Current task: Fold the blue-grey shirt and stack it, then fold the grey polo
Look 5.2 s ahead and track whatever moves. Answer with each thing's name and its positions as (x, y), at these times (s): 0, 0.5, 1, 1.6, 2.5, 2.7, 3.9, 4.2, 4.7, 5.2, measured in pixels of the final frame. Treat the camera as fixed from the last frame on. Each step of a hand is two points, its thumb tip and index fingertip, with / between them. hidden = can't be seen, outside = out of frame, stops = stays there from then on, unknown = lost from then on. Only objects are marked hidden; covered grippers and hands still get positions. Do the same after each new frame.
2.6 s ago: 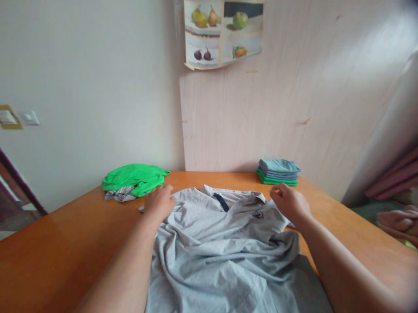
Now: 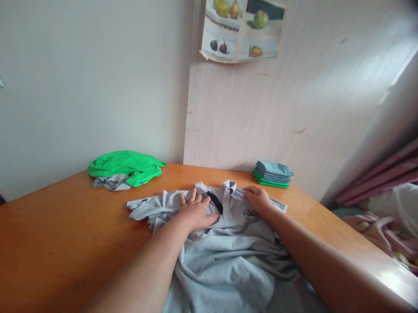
left hand: (219, 217)/(211, 199) (216, 211)/(207, 198) (210, 208)/(202, 196) (201, 210)/(201, 211) (207, 211)/(208, 213) (208, 209)/(210, 211) (220, 200)/(222, 202) (220, 201)/(223, 202) (221, 203)/(223, 202) (224, 203)/(224, 201)
right hand: (245, 193)/(242, 194) (281, 209)/(281, 207) unknown

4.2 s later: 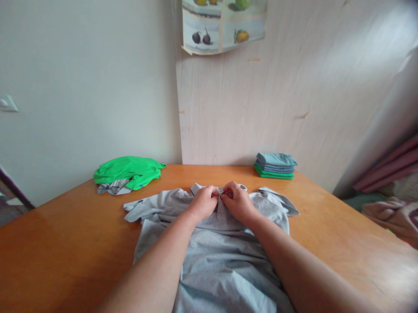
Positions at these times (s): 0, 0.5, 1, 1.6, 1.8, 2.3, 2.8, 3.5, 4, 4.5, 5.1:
left hand: (216, 198)/(219, 198) (216, 200)/(219, 199) (219, 200)/(219, 197) (218, 200)/(217, 196) (216, 201)/(216, 195) (216, 201)/(213, 193) (216, 199)/(212, 192) (216, 200)/(211, 192) (213, 206)/(214, 198) (211, 202)/(213, 206) (210, 199)/(209, 204)
right hand: (224, 197)/(223, 194) (223, 201)/(218, 199) (224, 200)/(221, 200) (222, 203)/(220, 204) (222, 204)/(220, 204) (221, 205)/(219, 204) (221, 202)/(220, 202) (220, 203)/(221, 204) (220, 206)/(224, 209) (232, 195)/(230, 191) (230, 199)/(227, 198)

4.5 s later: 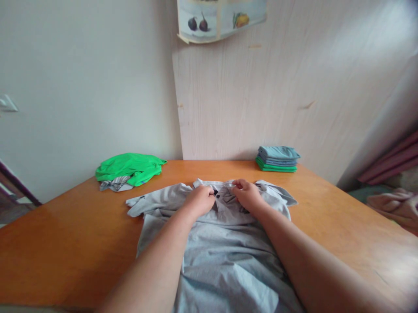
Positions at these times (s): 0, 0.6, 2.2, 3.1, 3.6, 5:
right hand: (233, 189)/(231, 186) (231, 193)/(228, 192) (226, 201)/(222, 199) (226, 200)/(222, 199) (226, 199)/(221, 198) (225, 193)/(224, 195)

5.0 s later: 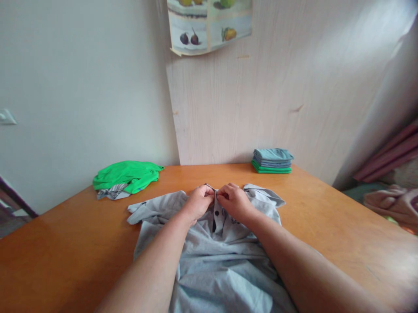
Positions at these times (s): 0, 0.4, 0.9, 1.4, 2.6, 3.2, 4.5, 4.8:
left hand: (215, 198)/(215, 197) (217, 196)/(215, 197) (212, 198)/(209, 191) (212, 197)/(208, 191) (211, 197)/(207, 193) (211, 198)/(208, 193) (212, 198)/(216, 191) (215, 198)/(216, 189)

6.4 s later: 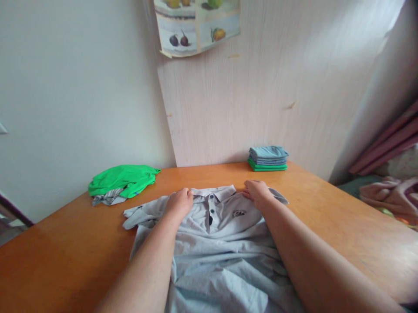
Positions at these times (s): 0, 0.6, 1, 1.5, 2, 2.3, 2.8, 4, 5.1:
grey polo shirt: (214, 253) (216, 253) (217, 253) (216, 248) (216, 245) (216, 244) (217, 242) (220, 242) (209, 242)
left hand: (191, 192)/(190, 197) (192, 189)/(190, 197) (195, 198)/(193, 201) (193, 188)/(192, 181) (202, 199)/(195, 192) stops
right hand: (243, 184)/(244, 184) (237, 188)/(238, 187) (233, 195)/(236, 198) (231, 186)/(230, 177) (231, 196)/(234, 189) (247, 178)/(245, 177) (264, 186)/(269, 187) (242, 192)/(244, 191) (214, 198)/(217, 189)

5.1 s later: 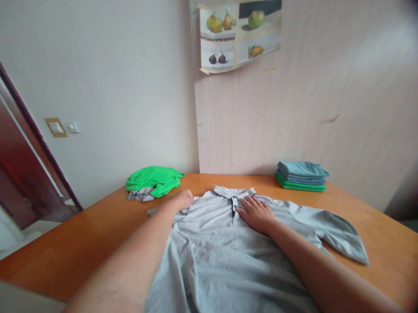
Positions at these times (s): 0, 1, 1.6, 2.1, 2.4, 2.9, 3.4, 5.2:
grey polo shirt: (229, 256) (231, 254) (231, 226) (230, 220) (231, 220) (230, 230) (234, 243) (234, 273)
right hand: (238, 210)/(241, 200) (247, 202)/(249, 198) (239, 189)/(241, 184) (237, 183)/(239, 180) (243, 187)/(245, 186) (272, 218)/(270, 209) (329, 249)/(321, 247) unknown

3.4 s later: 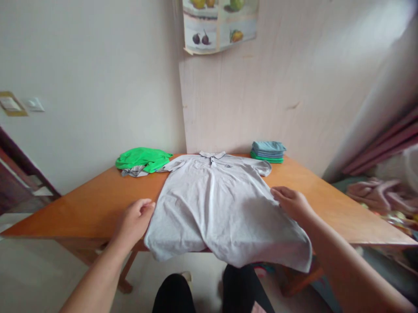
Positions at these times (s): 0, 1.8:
grey polo shirt: (216, 198) (215, 212)
left hand: (154, 204)/(153, 203) (122, 253)/(122, 249)

